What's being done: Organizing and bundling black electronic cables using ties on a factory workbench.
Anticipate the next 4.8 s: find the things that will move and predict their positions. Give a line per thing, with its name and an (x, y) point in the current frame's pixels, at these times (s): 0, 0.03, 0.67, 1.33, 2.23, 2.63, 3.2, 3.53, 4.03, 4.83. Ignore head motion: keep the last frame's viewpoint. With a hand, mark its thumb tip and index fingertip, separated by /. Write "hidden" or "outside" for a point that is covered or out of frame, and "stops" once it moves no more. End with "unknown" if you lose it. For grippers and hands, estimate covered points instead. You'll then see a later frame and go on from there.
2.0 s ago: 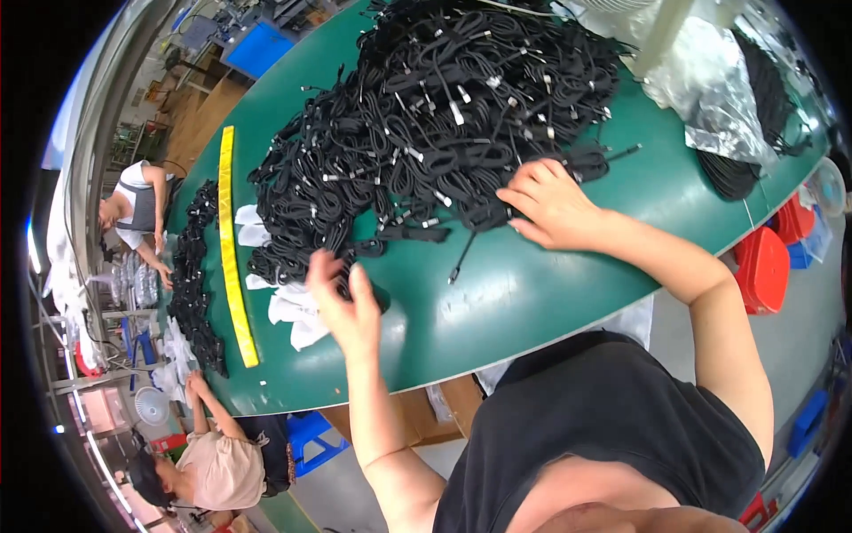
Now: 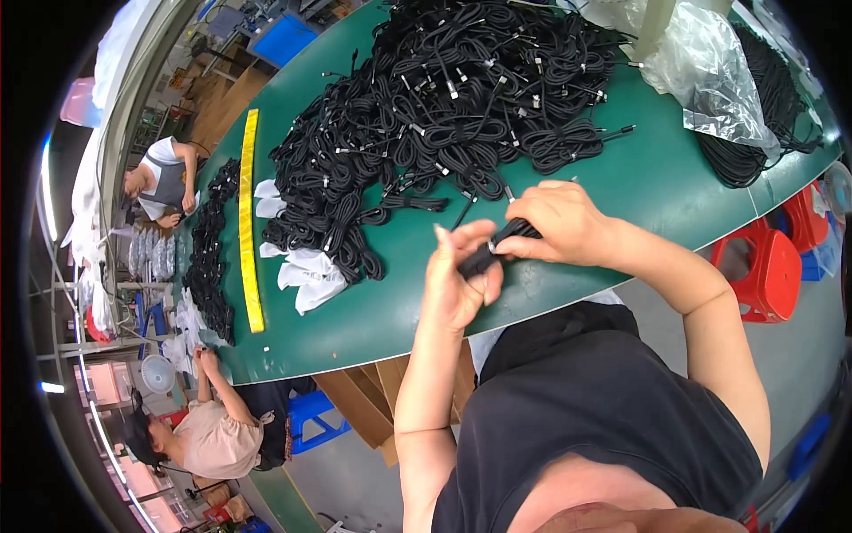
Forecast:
coiled black cable: (495, 248) (494, 234) (477, 226) (494, 223) (337, 235) hidden hidden hidden hidden hidden
coiled black cable: (552, 147) (552, 147) (552, 147) (552, 147) (558, 150) (525, 182) (470, 223) (465, 223) (468, 221) (499, 247)
left hand: (435, 228)/(489, 226) (426, 225)/(477, 214) (471, 241)/(449, 201) (474, 234)/(462, 209) (314, 272)/(338, 257) (498, 247)/(501, 211) (472, 234)/(461, 212) (470, 230)/(462, 210) (474, 228)/(470, 212) (475, 238)/(520, 243)
right hand: (506, 251)/(511, 214) (507, 244)/(518, 207) (533, 233)/(526, 221) (530, 242)/(515, 203) (575, 142)/(565, 122) (553, 212)/(532, 169) (526, 262)/(533, 245) (524, 252)/(530, 238) (520, 245)/(520, 235) (494, 231)/(485, 207)

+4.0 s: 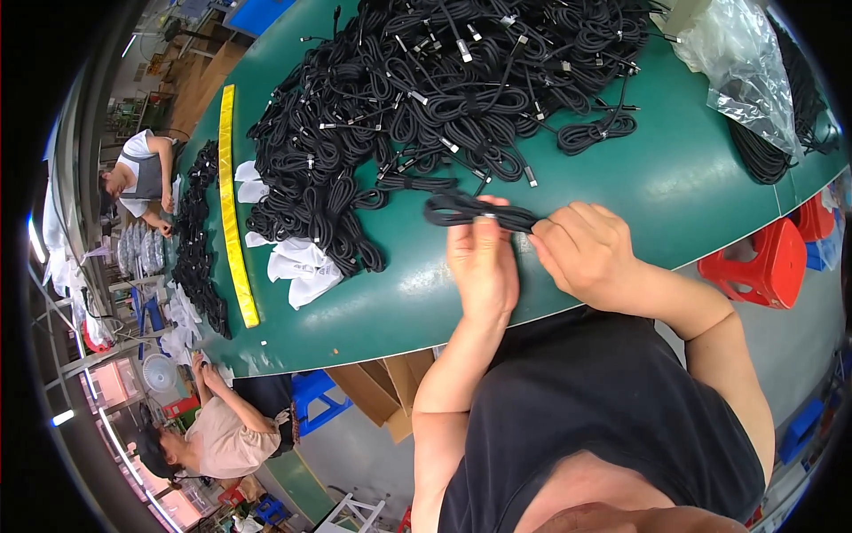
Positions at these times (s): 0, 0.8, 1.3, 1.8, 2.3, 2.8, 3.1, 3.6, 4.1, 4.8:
coiled black cable: (482, 215) (524, 250) (512, 233) (473, 246) (485, 233) (530, 247) (536, 241) (398, 226) hidden hidden
coiled black cable: (596, 132) (596, 132) (596, 132) (596, 132) (596, 132) (596, 132) (596, 132) (587, 137) (516, 228) (491, 236)
left hand: (489, 222)/(483, 202) (493, 238)/(542, 238) (464, 231)/(490, 221) (490, 259)/(492, 224) (498, 253)/(513, 218) (531, 285)/(528, 238) (509, 269)/(505, 253) (364, 252)/(403, 229) (528, 237)/(535, 200) (507, 248)/(508, 216)
right hand: (543, 241)/(544, 232) (517, 232)/(505, 201) (526, 189)/(511, 211) (534, 251)/(532, 240) (527, 268)/(528, 241) (527, 221)/(522, 206) (533, 214)/(535, 205) (587, 150)/(584, 134) (557, 249)/(552, 229) (546, 253)/(545, 241)

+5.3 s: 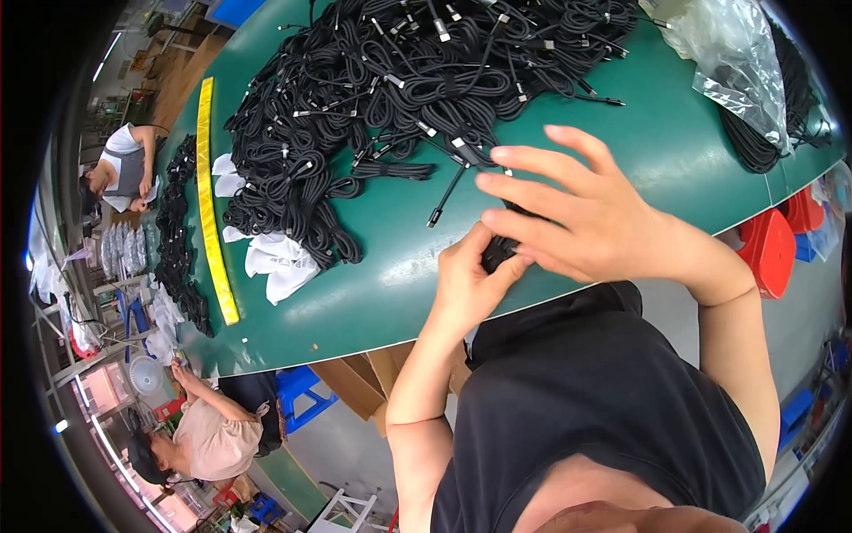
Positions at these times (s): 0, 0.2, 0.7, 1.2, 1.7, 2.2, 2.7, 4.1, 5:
coiled black cable: (503, 244) (506, 249) (500, 269) (499, 266) (479, 276) (470, 247) (475, 261) (456, 258) (458, 277)
left hand: (525, 255)/(506, 236) (514, 275)/(496, 238) (505, 290)/(491, 255) (500, 288)/(486, 257) (484, 298)/(472, 252) (458, 266)/(454, 218) (498, 283)/(472, 237) (475, 269)/(455, 239) (493, 286)/(461, 259)
right hand: (528, 245)/(512, 216) (545, 248)/(545, 225) (551, 266)/(555, 254) (568, 257)/(565, 250) (541, 276)/(533, 266) (548, 264)/(539, 252) (544, 275)/(548, 267) (525, 281)/(514, 265) (516, 280)/(519, 273)

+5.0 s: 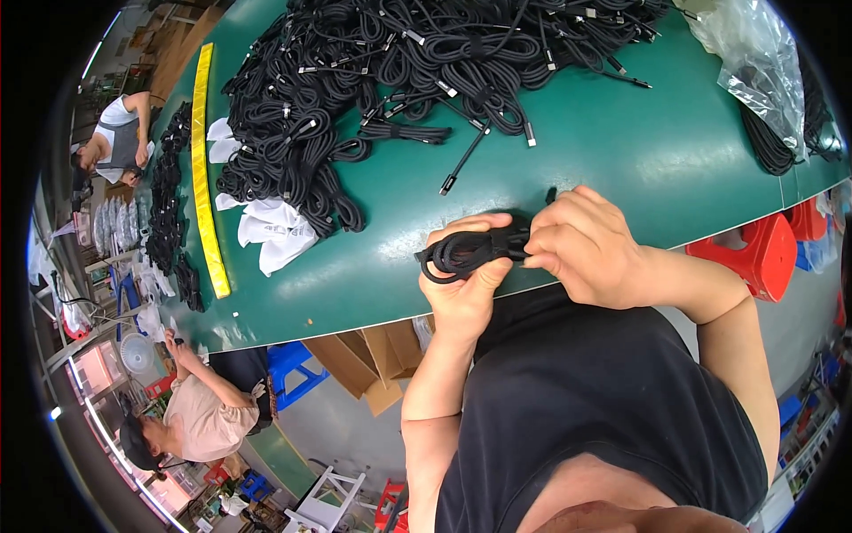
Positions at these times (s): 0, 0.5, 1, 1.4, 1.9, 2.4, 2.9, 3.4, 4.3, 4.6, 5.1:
coiled black cable: (477, 249) (484, 246) (483, 233) (501, 231) (515, 222) (509, 178) (469, 153) (418, 199) (253, 233) stops
coiled black cable: (406, 133) (406, 133) (406, 133) (406, 133) (406, 133) (406, 133) (406, 133) (406, 133) (412, 125) (451, 202) (271, 175)
left hand: (513, 261)/(480, 230) (512, 266)/(499, 232) (507, 256)/(493, 221) (513, 249)/(507, 215) (519, 235)/(536, 212) (483, 195)/(509, 175) (418, 164)/(431, 138) (405, 209)/(397, 183) (339, 211)/(341, 196) (431, 219)/(420, 192) (298, 197)/(271, 185)
right hand: (537, 257)/(543, 248) (541, 252)/(550, 246) (542, 258)/(548, 249) (546, 235)/(547, 219) (544, 188)/(557, 183) (506, 121)/(482, 113) (486, 85)/(461, 74) (414, 198)/(389, 183) (434, 131)/(441, 118) (450, 213)/(450, 188) (460, 104)/(452, 74)

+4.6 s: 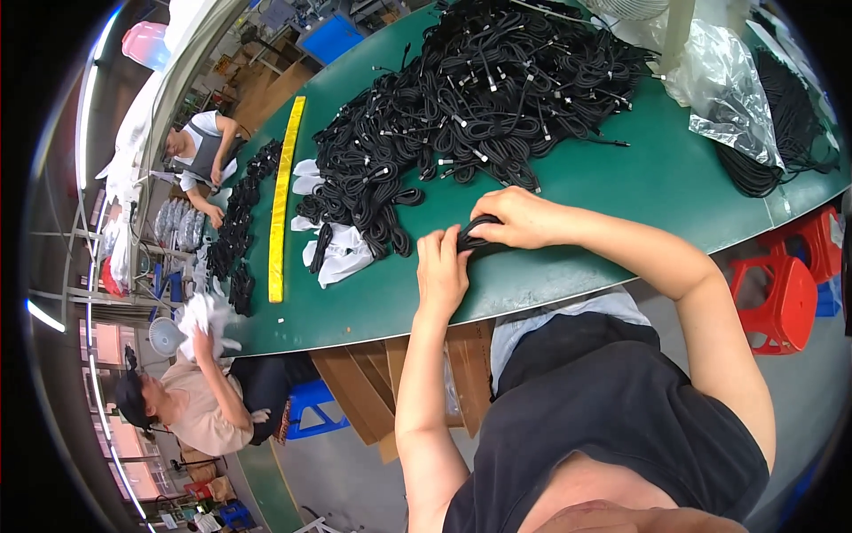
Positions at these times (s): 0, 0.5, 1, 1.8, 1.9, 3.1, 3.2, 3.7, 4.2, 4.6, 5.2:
coiled black cable: (477, 233) (356, 189) hidden hidden hidden hidden hidden hidden hidden hidden hidden
coiled black cable: hidden (473, 158) (482, 167) (478, 211) (482, 214) (484, 216) (486, 218) (489, 231) (484, 223) (490, 222) (502, 210)
left hand: (462, 251)/(455, 226) (371, 209)/(355, 196) (499, 183)/(483, 153) (486, 225)/(490, 201) (490, 227)/(493, 203) (461, 248)/(447, 193) (461, 242)/(452, 195) (504, 245)/(484, 215) (492, 234)/(479, 211) (490, 231)/(482, 212) (514, 222)/(502, 203)
right hand: (474, 237)/(477, 224) (485, 163)/(481, 143) (513, 184)/(489, 145) (532, 224)/(533, 213) (531, 224)/(533, 212) (516, 221)/(513, 193) (517, 225)/(514, 199) (529, 234)/(527, 222) (538, 225)/(535, 211) (548, 221)/(528, 205) (529, 202)/(516, 165)

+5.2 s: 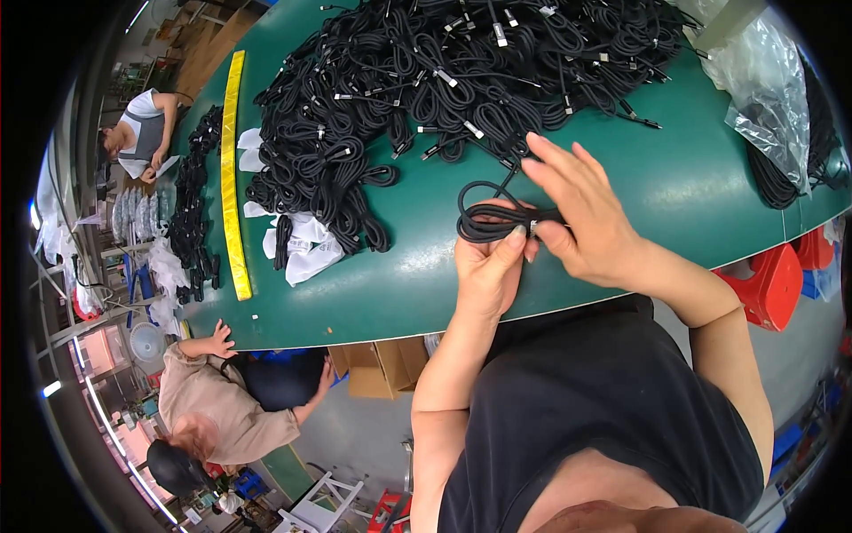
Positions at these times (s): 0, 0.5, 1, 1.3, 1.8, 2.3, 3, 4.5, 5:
coiled black cable: (509, 221) (521, 215) (348, 191) hidden hidden hidden hidden hidden hidden
coiled black cable: hidden hidden (515, 147) (506, 159) (489, 264) (462, 232) (471, 241) (486, 236) (508, 233)
left hand: (523, 237)/(506, 206) (459, 217)/(473, 186) (325, 240)/(337, 210) (463, 217)/(473, 197) (472, 241)/(512, 251) (468, 249)/(451, 208) (495, 260)/(459, 209) (486, 249)/(506, 226) (510, 237)/(525, 229)
right hand: (545, 211)/(533, 163) (545, 192)/(527, 192) (525, 168)/(521, 134) (527, 188)/(514, 141) (541, 233)/(494, 222) (540, 251)/(517, 207) (535, 256)/(532, 242) (528, 221)/(534, 212) (525, 224)/(535, 221)

